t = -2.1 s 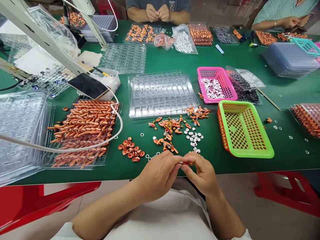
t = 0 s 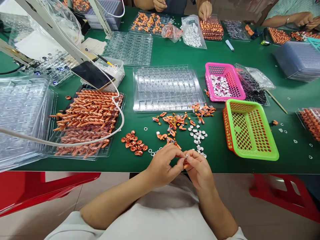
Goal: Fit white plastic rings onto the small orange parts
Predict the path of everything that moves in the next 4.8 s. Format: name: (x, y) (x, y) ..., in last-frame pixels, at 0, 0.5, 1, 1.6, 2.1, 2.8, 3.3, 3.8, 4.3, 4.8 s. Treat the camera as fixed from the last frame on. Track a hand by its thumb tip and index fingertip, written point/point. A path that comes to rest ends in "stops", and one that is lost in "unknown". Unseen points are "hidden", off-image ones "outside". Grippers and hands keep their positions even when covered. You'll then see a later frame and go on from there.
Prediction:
left hand: (183, 158)/(184, 161) (182, 157)/(184, 161) (181, 159)/(182, 165) (180, 156)/(183, 161) (181, 159)/(186, 160) (181, 159)/(183, 163) (181, 160)/(185, 165) (179, 161)/(182, 166) (178, 162)/(180, 166) (178, 161)/(179, 165)

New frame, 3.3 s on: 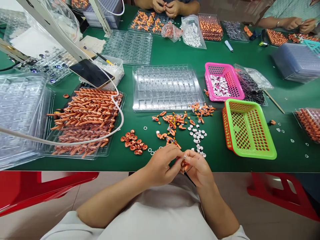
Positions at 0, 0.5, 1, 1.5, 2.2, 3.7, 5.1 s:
small orange stemmed plastic part: (184, 164) (184, 165) (183, 166) (183, 166) (181, 158) (182, 161) (183, 161)
left hand: (181, 159)/(185, 163) (179, 159)/(182, 165) (178, 160)/(180, 165) (178, 160)/(180, 164) (178, 157)/(179, 161) (179, 159)/(180, 164) (178, 156)/(179, 158)
right hand: (186, 156)/(185, 161) (185, 159)/(185, 163) (184, 159)/(185, 164) (183, 158)/(184, 161) (184, 157)/(181, 158) (185, 160)/(181, 162) (184, 155)/(184, 155)

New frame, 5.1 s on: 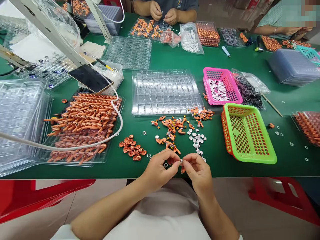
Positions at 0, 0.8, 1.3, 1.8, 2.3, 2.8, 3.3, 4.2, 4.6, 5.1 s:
small orange stemmed plastic part: (182, 167) (183, 167) (186, 169) (185, 170) (188, 170) (189, 173) (191, 171) (188, 175) (198, 182) (206, 188)
left hand: (178, 161)/(179, 164) (180, 164)/(184, 165) (181, 160)/(185, 162) (181, 161)/(183, 166) (180, 164)/(184, 168) (179, 163)/(180, 169) (181, 165)/(186, 165) (175, 160)/(178, 163) (156, 150)/(160, 152) (192, 141)/(189, 141)
right hand: (184, 161)/(184, 160) (186, 163)/(184, 165) (187, 158)/(185, 163) (185, 159)/(185, 164) (185, 162)/(186, 167) (185, 165)/(185, 170) (187, 163)/(186, 168) (183, 168)/(184, 173) (194, 172)/(197, 179) (203, 178)/(203, 182)

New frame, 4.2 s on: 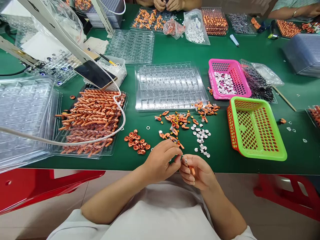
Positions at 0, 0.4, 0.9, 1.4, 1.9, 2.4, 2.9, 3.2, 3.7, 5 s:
small orange stemmed plastic part: (191, 169) (201, 177) (209, 183) (209, 182) (209, 172) (193, 166) (190, 164) (188, 163) (188, 164) (188, 161)
small white plastic disc: hidden hidden hidden (198, 129) (199, 151) (188, 155) (184, 157) (186, 158) stops
left hand: (178, 155)/(181, 157) (160, 145)/(164, 147) (196, 136)/(193, 136) (195, 133)/(193, 135) (196, 150)/(196, 153) (187, 157)/(191, 156) (183, 159)/(188, 158) stops
right hand: (186, 162)/(187, 167) (197, 167)/(200, 174) (207, 173)/(206, 177) (205, 172)/(205, 177) (211, 169)/(210, 174) (194, 170)/(193, 170) (194, 162)/(192, 166) (190, 159)/(191, 165) (190, 160)/(191, 166) (191, 158)/(190, 162)

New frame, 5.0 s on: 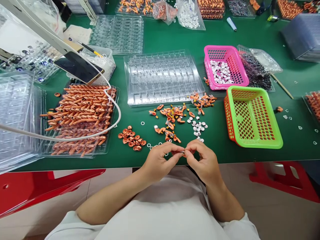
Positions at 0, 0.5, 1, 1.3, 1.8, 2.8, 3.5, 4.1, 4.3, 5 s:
small orange stemmed plastic part: (185, 155) (185, 155) (182, 156) (183, 157) (187, 153) (177, 158) (186, 162) (184, 162) (185, 161) (182, 156)
small white plastic disc: (183, 152) (183, 151) (183, 151) (182, 153) (182, 151) (177, 158) (189, 161) (188, 160) (188, 159) (184, 158)
round orange plastic cap: hidden hidden hidden hidden hidden hidden hidden hidden (128, 131) (179, 146)
left hand: (182, 153)/(186, 153) (182, 155)/(186, 154) (181, 151)/(182, 151) (179, 152)/(181, 153) (185, 153)/(184, 152) (177, 160)/(179, 153) (129, 131)/(133, 126) (133, 133)/(134, 135) (138, 130)/(139, 132) (181, 148)/(184, 144)
right hand: (188, 152)/(187, 156) (188, 153)/(188, 158) (188, 153)/(184, 153) (186, 158)/(183, 154) (186, 156)/(186, 153) (183, 163)/(179, 159) (192, 163)/(189, 163) (191, 162)/(188, 163) (191, 160)/(189, 162) (188, 160)/(184, 158)

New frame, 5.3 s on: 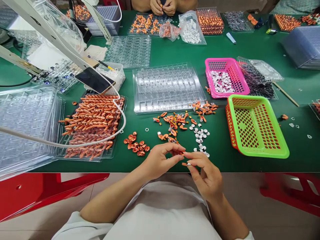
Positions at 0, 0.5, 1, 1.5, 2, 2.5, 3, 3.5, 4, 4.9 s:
small orange stemmed plastic part: (185, 164) (189, 163) (189, 164) (185, 164) (184, 164) (186, 163) (185, 163) (187, 163) (191, 163) (210, 155)
small white plastic disc: (189, 164) (193, 163) (193, 164) (188, 165) (185, 166) (189, 165) (185, 164) (190, 162) (194, 157) (215, 150)
left hand: (183, 156)/(185, 151) (184, 157)/(186, 152) (183, 158)/(184, 153) (181, 156)/(184, 152) (182, 156)/(186, 153) (182, 156)/(185, 152) (181, 156)/(187, 154) (183, 157)/(187, 154) (182, 156)/(183, 151) (179, 152)/(179, 148)
right hand: (192, 166)/(189, 164) (195, 166)/(193, 165) (195, 168)/(193, 167) (191, 169)/(188, 166) (188, 168)/(184, 165) (191, 169)/(188, 165) (188, 168)/(184, 165) (192, 166)/(190, 164) (194, 160)/(192, 159) (216, 152)/(216, 152)

